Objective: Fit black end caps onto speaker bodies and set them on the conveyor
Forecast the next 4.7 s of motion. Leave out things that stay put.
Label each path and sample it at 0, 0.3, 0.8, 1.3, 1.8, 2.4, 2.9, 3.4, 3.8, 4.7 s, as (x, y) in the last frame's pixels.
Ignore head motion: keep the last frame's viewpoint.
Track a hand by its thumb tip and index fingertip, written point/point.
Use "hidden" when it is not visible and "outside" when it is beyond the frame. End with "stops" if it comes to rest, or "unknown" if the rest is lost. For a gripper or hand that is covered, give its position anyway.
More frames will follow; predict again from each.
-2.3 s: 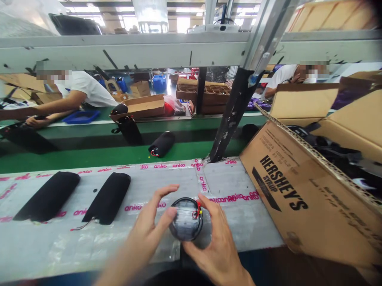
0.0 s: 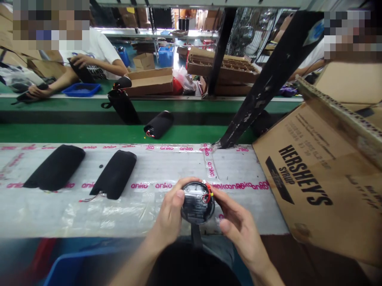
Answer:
black cylindrical speaker body: (196, 205) (194, 203) (194, 202) (184, 202) (180, 173) (167, 173) (172, 172) (172, 172) (174, 171) (179, 179)
black end cap with strap: (197, 202) (194, 198) (194, 197) (188, 201) (188, 168) (170, 168) (171, 166) (170, 165) (171, 163) (182, 173)
black cylindrical speaker body: (159, 124) (159, 124) (159, 124) (159, 124) (148, 122) (130, 118) stops
left hand: (182, 186)/(199, 183) (181, 187)/(199, 183) (180, 187)/(198, 181) (177, 180)/(192, 170) (149, 126)/(145, 120) (170, 181)/(171, 161) (169, 175)/(173, 163) (166, 165)/(174, 163) (167, 162)/(177, 162) (145, 128)/(152, 124)
right hand: (211, 215)/(208, 188) (211, 205)/(210, 190) (211, 209)/(212, 195) (222, 212)/(213, 192) (182, 186)/(188, 172) (177, 182)/(180, 175) (198, 181)/(199, 171) (195, 181)/(200, 169) (192, 179)/(195, 169) (182, 195)/(188, 169)

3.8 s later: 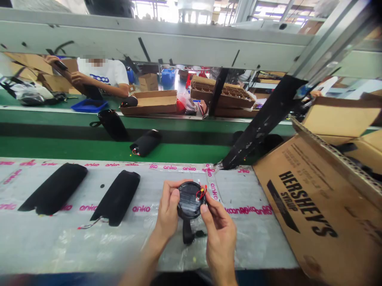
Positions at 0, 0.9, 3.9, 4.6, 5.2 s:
black cylindrical speaker body: hidden (171, 209) (154, 139) stops
black end cap with strap: (190, 199) (190, 200) (180, 120) stops
black cylindrical speaker body: (146, 143) (146, 143) (205, 235) (206, 236) (211, 235)
left hand: (176, 188)/(185, 186) (156, 152)/(161, 146) (206, 206)/(201, 213) (201, 212)/(213, 212) (211, 231)/(213, 226)
right hand: (201, 206)/(202, 195) (187, 221)/(192, 191) (226, 231)/(231, 209) (249, 236)/(220, 205) (250, 243)/(229, 202)

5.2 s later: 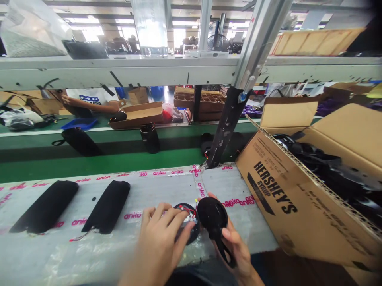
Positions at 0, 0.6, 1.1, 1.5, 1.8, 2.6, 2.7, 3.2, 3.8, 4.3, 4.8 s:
black end cap with strap: (212, 214) (215, 213) (214, 214) (212, 217) (210, 213) (207, 214) (207, 214) (210, 218) (205, 214) (201, 219) (203, 221)
left hand: (189, 221)/(191, 216) (194, 213)/(198, 218) (195, 213)/(199, 217) (196, 213)/(198, 218) (194, 214)/(197, 219) (186, 219)/(195, 215) (187, 219)/(196, 216) (193, 221)/(196, 227) (192, 219)/(191, 217) (188, 218)/(191, 223) (185, 216)/(187, 219)
right hand: (223, 227)/(209, 196) (227, 224)/(212, 196) (221, 233)/(208, 197) (218, 236)/(205, 202) (216, 230)/(206, 196) (211, 237)/(205, 195) (211, 235)/(205, 195) (216, 242)/(207, 197) (213, 236)/(206, 194) (204, 246)/(204, 199) (206, 248)/(207, 202)

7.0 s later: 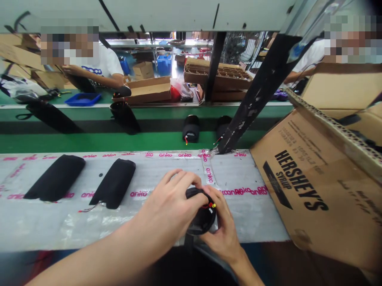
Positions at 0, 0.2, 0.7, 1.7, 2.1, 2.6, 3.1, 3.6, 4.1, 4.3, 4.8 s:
black end cap with strap: (201, 211) (201, 211) (199, 211) (193, 208) (196, 210) (196, 212) (191, 210) (193, 209) stops
left hand: (199, 200)/(205, 204) (198, 202)/(206, 205) (203, 202)/(205, 205) (196, 213)/(194, 217) (192, 208)/(207, 207) (195, 200)/(195, 206) (174, 199)/(186, 187) (177, 200)/(181, 198) (184, 231)/(186, 193) (184, 229)/(187, 190) (176, 194)/(192, 187)
right hand: (192, 223)/(204, 190) (194, 223)/(206, 192) (193, 221)/(203, 190) (188, 223)/(197, 189) (187, 222)/(197, 188) (192, 224)/(195, 192) (193, 233)/(206, 189) (210, 213)/(208, 197) stops

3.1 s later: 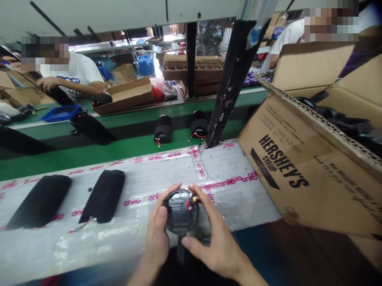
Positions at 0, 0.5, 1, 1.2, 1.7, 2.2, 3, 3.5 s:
black cylindrical speaker body: (180, 214) (180, 213) (174, 213) (172, 215) (171, 216) (174, 216) (169, 213) (170, 219)
black end cap with strap: (181, 211) (180, 209) (173, 210) (172, 212) (170, 213) (174, 212) (168, 212) (170, 217)
left hand: (162, 203)/(175, 188) (164, 204)/(170, 200) (175, 233)/(174, 194) (176, 231)/(174, 192) (163, 198)/(180, 187) (165, 197)/(183, 185) (165, 199)/(185, 190) (166, 197)/(184, 188)
right hand: (185, 233)/(194, 187) (198, 211)/(196, 194) (198, 211)/(197, 194) (198, 210)/(197, 194) (197, 211)/(195, 194) (197, 223)/(195, 194) (202, 212)/(198, 193) (198, 206)/(196, 190)

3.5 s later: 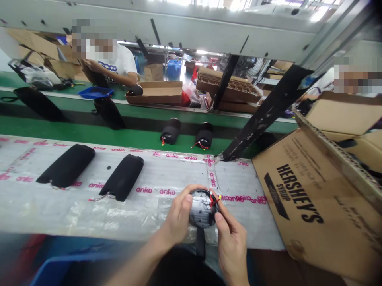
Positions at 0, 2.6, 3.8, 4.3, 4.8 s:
black cylindrical speaker body: (201, 211) (129, 109) stops
black end cap with strap: (203, 208) (124, 95) stops
black cylindrical speaker body: (171, 131) (187, 169) (221, 197) (217, 193) (195, 188)
black end cap with strap: hidden hidden hidden outside (265, 252)
left hand: (190, 192)/(204, 189) (185, 185)/(196, 147) (226, 210)/(222, 197) (219, 198)/(215, 195) (196, 186)/(200, 190)
right hand: (215, 209)/(212, 195) (206, 213)/(212, 183) outside outside (258, 260)/(243, 216)

